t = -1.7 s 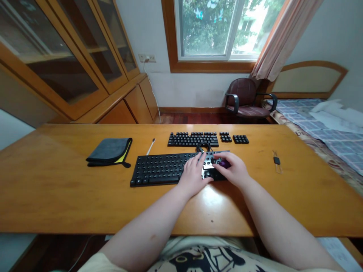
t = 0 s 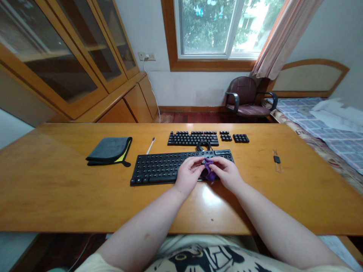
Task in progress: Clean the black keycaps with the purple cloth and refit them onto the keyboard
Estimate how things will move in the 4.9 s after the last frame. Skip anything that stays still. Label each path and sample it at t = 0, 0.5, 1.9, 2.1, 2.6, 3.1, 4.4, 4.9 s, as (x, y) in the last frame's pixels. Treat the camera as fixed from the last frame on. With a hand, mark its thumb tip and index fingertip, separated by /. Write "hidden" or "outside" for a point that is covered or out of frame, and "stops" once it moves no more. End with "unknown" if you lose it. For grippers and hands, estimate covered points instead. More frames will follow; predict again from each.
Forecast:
purple cloth: (210, 172) (210, 173) (211, 171) (211, 173) (213, 173) (213, 171) (220, 169) (222, 168)
left hand: (203, 166)/(204, 159) (208, 172)/(206, 167) (205, 167)/(205, 160) (205, 168)/(206, 163) (206, 168)/(206, 163) (207, 169)/(205, 161) (204, 166)/(204, 160) (206, 167)/(204, 153)
right hand: (210, 165)/(207, 161) (209, 171)/(207, 167) (211, 165)/(206, 160) (209, 170)/(206, 163) (210, 165)/(209, 166) (215, 163)/(210, 162) (221, 158)/(222, 157) (212, 170)/(207, 163)

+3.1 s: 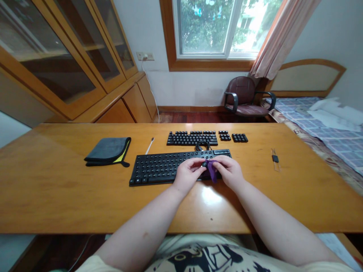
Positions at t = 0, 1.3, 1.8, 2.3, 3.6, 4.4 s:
purple cloth: (212, 171) (219, 168) (221, 168) (220, 168) hidden hidden
left hand: (206, 169)/(204, 161) (203, 166)/(203, 160) (205, 166)/(203, 153) (203, 167)/(206, 159) (204, 171)/(206, 164) (200, 180)/(196, 156)
right hand: (214, 163)/(209, 162) (220, 158)/(221, 157) (211, 170)/(206, 163) (213, 165)/(211, 161) (211, 172)/(209, 173) (206, 174)/(209, 169)

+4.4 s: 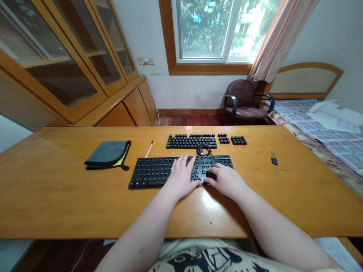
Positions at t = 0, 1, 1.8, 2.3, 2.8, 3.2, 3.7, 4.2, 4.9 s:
black keyboard: (181, 172) (184, 174) (187, 175) (185, 175) (187, 172) (191, 167) stops
purple cloth: hidden (234, 155) hidden hidden hidden hidden hidden hidden (215, 162)
long black keycap: (213, 147) (213, 147) (213, 147) (213, 147) (213, 147) (213, 147) (213, 147) (213, 147) (198, 160)
left hand: (199, 183)/(195, 159) (185, 192)/(196, 160) (185, 192)/(197, 163) (185, 192)/(196, 163) (187, 190)/(194, 159) (190, 184)/(198, 155) (191, 186)/(198, 156) (195, 188)/(200, 159) (195, 165)/(196, 159)
right hand: (205, 177)/(209, 172) (205, 153)/(206, 148) (204, 151)/(206, 149) (205, 159)/(202, 156) (209, 142)/(210, 145) (217, 144)/(217, 142) (216, 149)/(217, 145) (219, 149)/(220, 146) (209, 163)/(208, 159)

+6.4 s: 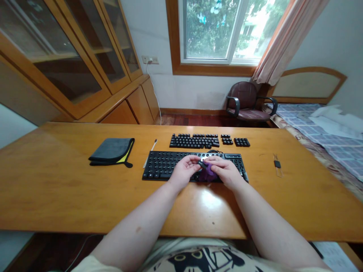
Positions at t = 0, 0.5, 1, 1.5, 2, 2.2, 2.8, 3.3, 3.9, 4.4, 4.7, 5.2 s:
purple cloth: (209, 172) (206, 171) (207, 172) (214, 169) (211, 169) (211, 169) (212, 173) (209, 171) (211, 171) (211, 167) (217, 167) (207, 174)
long black keycap: (202, 165) (201, 164) (202, 164) (205, 162) (206, 164) (206, 167) (205, 169) (202, 168) (202, 165) (203, 163) (198, 160) (197, 172)
left hand: (202, 165)/(199, 159) (202, 165)/(201, 158) (202, 165)/(199, 161) (203, 167)/(197, 161) (205, 168)/(203, 162) (208, 175)/(206, 158) (208, 177)/(202, 162) (205, 173)/(198, 162) (204, 168)/(195, 163) (204, 168)/(196, 165) (201, 165)/(193, 161) (202, 174)/(204, 170)
right hand: (211, 167)/(205, 162) (207, 173)/(201, 159) (208, 170)/(200, 161) (218, 160)/(209, 155) (211, 163)/(207, 152) (212, 163)/(206, 153) (210, 164)/(204, 160) (203, 178)/(200, 163) (207, 167)/(205, 159) (208, 165)/(209, 163) (217, 161)/(215, 159) (201, 172)/(206, 166)

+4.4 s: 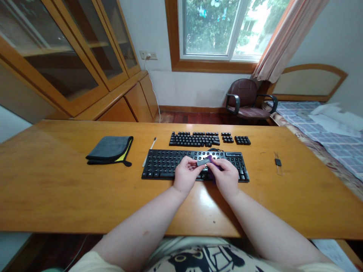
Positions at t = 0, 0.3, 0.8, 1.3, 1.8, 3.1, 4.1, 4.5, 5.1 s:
purple cloth: (211, 165) (217, 166) (207, 172) (206, 166) (218, 165) hidden hidden hidden hidden
long black keycap: (203, 162) (199, 159) (198, 171) (201, 166) (202, 161) (208, 165) (206, 170) stops
left hand: (204, 167)/(196, 164) (201, 163)/(193, 160) (202, 173)/(204, 168) (204, 171)/(202, 168) (203, 166)/(196, 161) (202, 167)/(205, 162) (202, 170)/(205, 167) (202, 171)/(204, 170) (203, 175)/(205, 175)
right hand: (209, 163)/(209, 161) (218, 160)/(215, 158) (202, 171)/(207, 165) (204, 166)/(203, 165) (220, 155)/(215, 151) (212, 166)/(209, 166) (210, 168)/(209, 169) (209, 170)/(209, 170) (209, 172)/(210, 172)

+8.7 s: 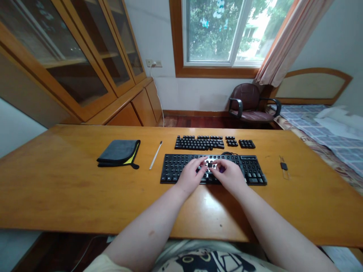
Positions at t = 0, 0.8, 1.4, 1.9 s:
purple cloth: (222, 169) (218, 167) (213, 178) (214, 182)
left hand: (206, 167)/(209, 158) (210, 171)/(210, 163) stops

